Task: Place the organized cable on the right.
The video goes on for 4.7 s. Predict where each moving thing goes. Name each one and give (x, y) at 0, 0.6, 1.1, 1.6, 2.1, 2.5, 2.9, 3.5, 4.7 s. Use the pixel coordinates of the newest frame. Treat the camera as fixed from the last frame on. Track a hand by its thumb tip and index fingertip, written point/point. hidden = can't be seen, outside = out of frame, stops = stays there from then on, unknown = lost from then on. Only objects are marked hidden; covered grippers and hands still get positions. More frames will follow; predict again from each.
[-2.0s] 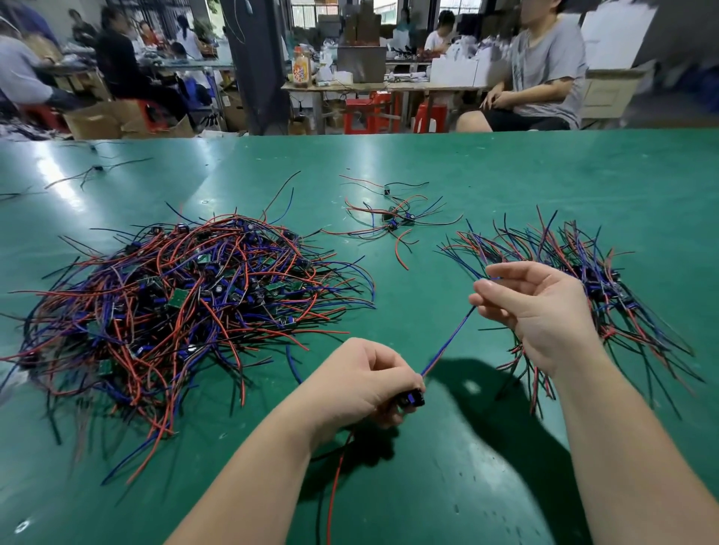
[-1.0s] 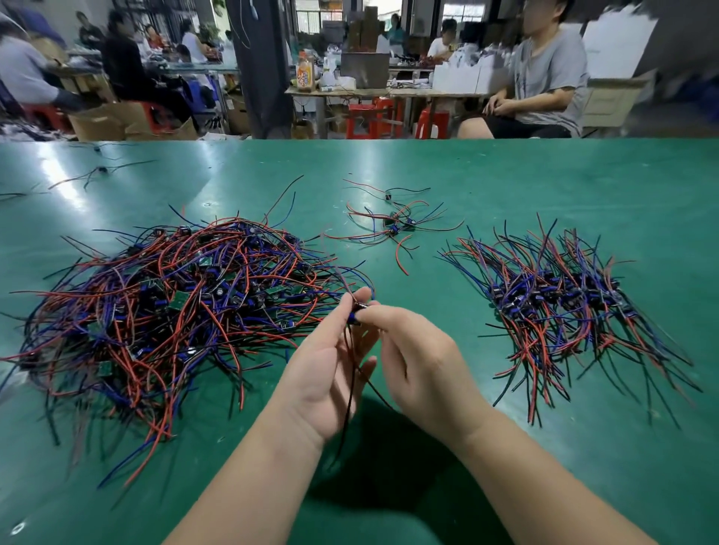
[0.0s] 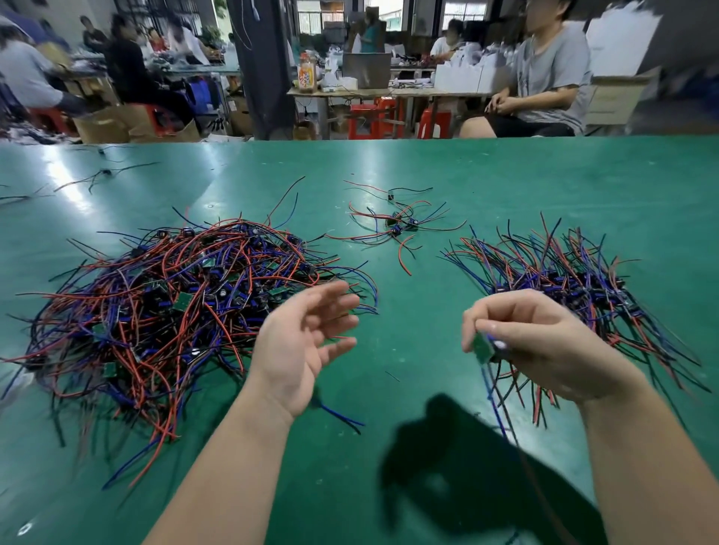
small circuit module with colored wires: (486, 347) (376, 341) (390, 351) (421, 382) (413, 395) (357, 334) (400, 339) (545, 283) (595, 226)
left hand: (322, 295)/(351, 288) (372, 321)/(399, 333) (395, 321)/(420, 353) (439, 378)/(430, 388) (432, 379)/(421, 393) (363, 311)/(362, 325) (413, 362)/(415, 319) (397, 347)/(398, 328) (379, 339)/(393, 327)
right hand: (471, 329)/(461, 349) (399, 318)/(432, 352) (398, 330)/(387, 338) (486, 285)/(488, 288) (491, 280)/(496, 290) (401, 321)/(424, 289) (384, 335)/(387, 321) (535, 284)/(551, 277) (577, 232)/(599, 219)

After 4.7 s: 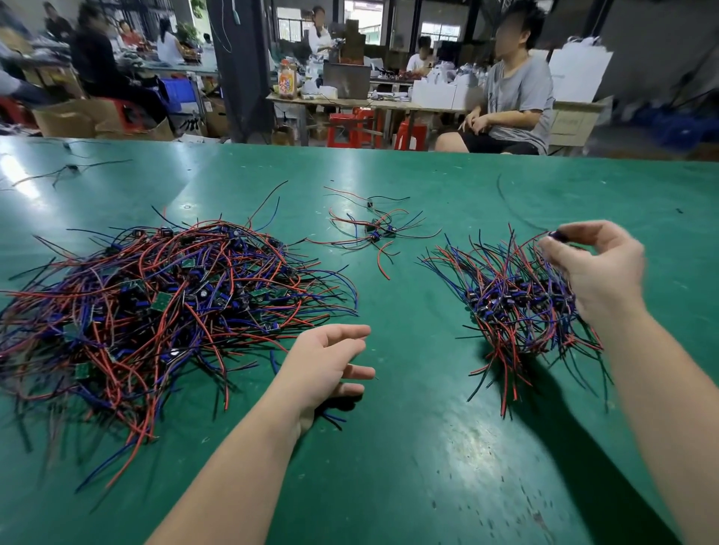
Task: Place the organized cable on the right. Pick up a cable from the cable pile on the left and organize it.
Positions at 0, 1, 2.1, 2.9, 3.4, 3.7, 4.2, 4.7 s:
small circuit module with colored wires: (556, 237) (517, 298) hidden hidden hidden hidden hidden hidden
small circuit module with colored wires: hidden hidden hidden (366, 331) (394, 335) (403, 333) (398, 337) (395, 338)
left hand: (360, 340)/(374, 328) (359, 344)/(373, 334) (276, 326)/(261, 296) (365, 314)/(371, 306) (377, 323)/(385, 331) (388, 329)/(399, 350) (398, 346)/(392, 343) (397, 341)/(391, 351)
right hand: (540, 242)/(559, 231) (525, 313)/(519, 302) (492, 336)/(462, 293) (340, 377)/(332, 348) (417, 303)/(411, 289) (427, 302)/(423, 280) (394, 324)/(400, 311) (421, 302)/(425, 297)

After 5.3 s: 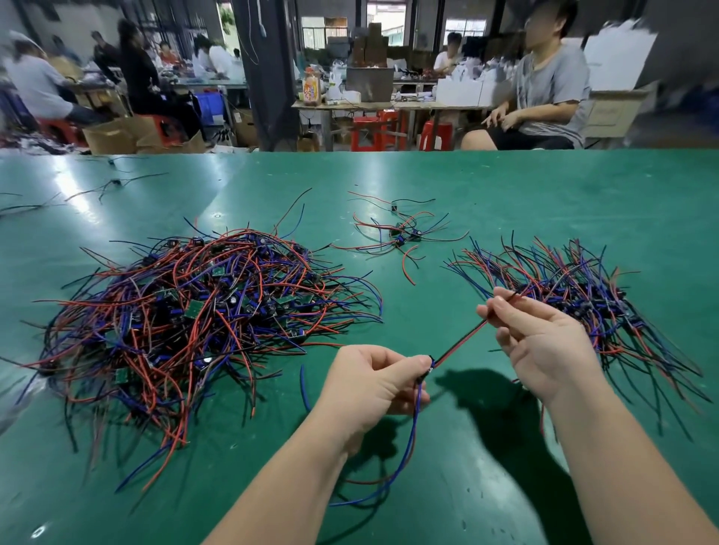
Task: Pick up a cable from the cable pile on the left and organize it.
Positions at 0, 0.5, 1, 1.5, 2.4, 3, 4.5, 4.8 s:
small circuit module with colored wires: (428, 364) (426, 375) (422, 387) (401, 322) (432, 382) (428, 379) (555, 257) (554, 320)
left hand: (430, 360)/(421, 376) (430, 371)/(417, 384) (426, 381)/(429, 383) (393, 320)/(400, 316) (443, 374)/(442, 380) (435, 372)/(435, 381) (389, 332)/(408, 340) (342, 341)/(339, 315)
right hand: (490, 301)/(491, 294) (492, 296)/(502, 292) (492, 275)/(483, 283) (405, 339)/(411, 313) (451, 322)/(455, 323) (498, 291)/(517, 300) (542, 264)/(558, 252) (556, 315)/(561, 318)

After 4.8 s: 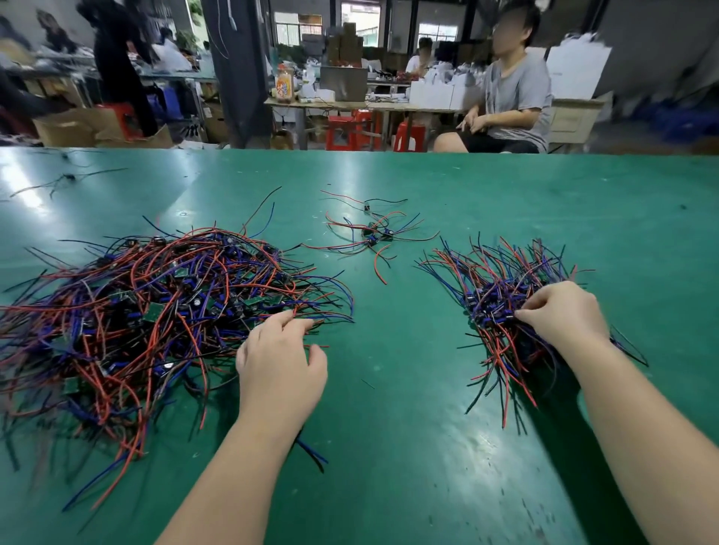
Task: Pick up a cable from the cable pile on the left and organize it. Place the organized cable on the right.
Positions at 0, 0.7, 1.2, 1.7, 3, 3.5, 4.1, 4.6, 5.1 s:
small circuit module with colored wires: hidden hidden (350, 314) (335, 327) (388, 201) (379, 215) stops
small circuit module with colored wires: hidden hidden hidden hidden hidden hidden (250, 290) (303, 301) (351, 317)
left hand: (310, 341)/(308, 315) (289, 360)/(301, 341) (336, 321)/(347, 298) (305, 292)/(307, 268) (327, 334)/(332, 311) (363, 335)/(373, 328) (345, 333)/(354, 321) (294, 293)/(308, 281) (346, 315)/(363, 302)
right hand: (519, 311)/(523, 314) (409, 317)/(407, 309) (380, 345)/(371, 343) (418, 351)/(389, 335) (392, 216)/(388, 212) unknown

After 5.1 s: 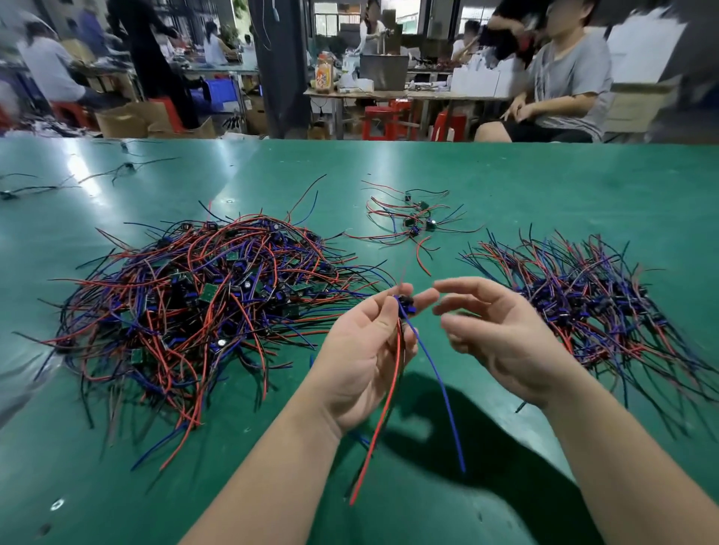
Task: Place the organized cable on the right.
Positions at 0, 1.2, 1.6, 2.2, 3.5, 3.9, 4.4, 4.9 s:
small circuit module with colored wires: (404, 306) (472, 393) (478, 391) (443, 325) (453, 385) (453, 399) (410, 340) (419, 317)
left hand: (400, 303)/(416, 291) (482, 407)/(483, 400) (485, 406)/(485, 397) (440, 322)/(454, 316) (457, 375)/(457, 375) (463, 396)/(460, 397) (415, 335)/(411, 335) (409, 306)/(433, 322)
right hand: (439, 330)/(431, 294) (486, 295)/(477, 295) (514, 271)/(524, 275) (484, 288)/(470, 291) (484, 293)/(471, 303) (502, 284)/(494, 292) (501, 281)/(499, 284) (411, 328)/(412, 319)

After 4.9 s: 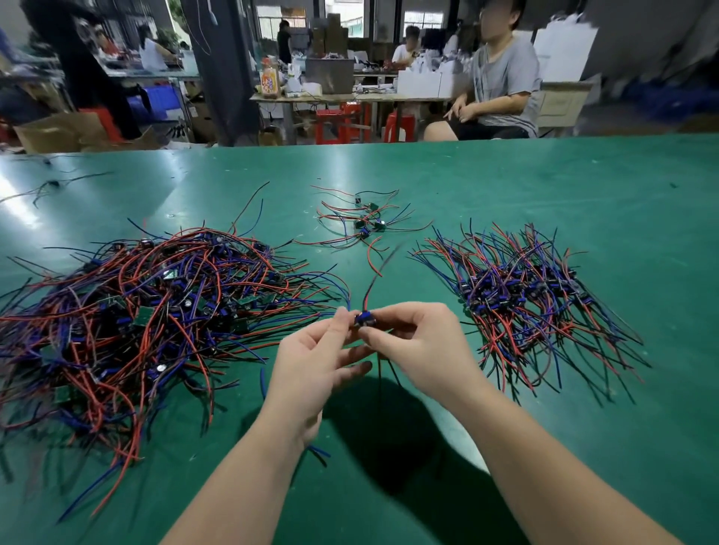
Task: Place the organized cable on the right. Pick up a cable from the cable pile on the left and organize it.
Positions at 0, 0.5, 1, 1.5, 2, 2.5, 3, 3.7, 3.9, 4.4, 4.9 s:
small circuit module with colored wires: (363, 319) (533, 232) (522, 292) hidden hidden hidden hidden hidden hidden hidden hidden
small circuit module with colored wires: hidden hidden hidden hidden hidden (248, 319) (363, 290) (380, 343) (382, 346) (420, 399) (389, 345)
left hand: (351, 310)/(375, 324) (339, 309)/(368, 323) (351, 323)/(374, 334) (331, 346)/(326, 316) (240, 346)/(240, 327) (250, 310)/(243, 309) (376, 344)/(384, 345) (398, 341)/(379, 346) (393, 351)/(385, 360) (429, 406)/(416, 415) (393, 340)/(390, 346)
right hand: (356, 331)/(357, 322) (527, 221)/(526, 223) (519, 292)/(522, 282) (479, 287)/(478, 269) (370, 350)/(357, 347) (374, 343)/(360, 339) (405, 287)/(366, 317) (379, 331)/(380, 330) (379, 329)/(375, 332) (437, 293)/(446, 287) (450, 295)/(456, 287)

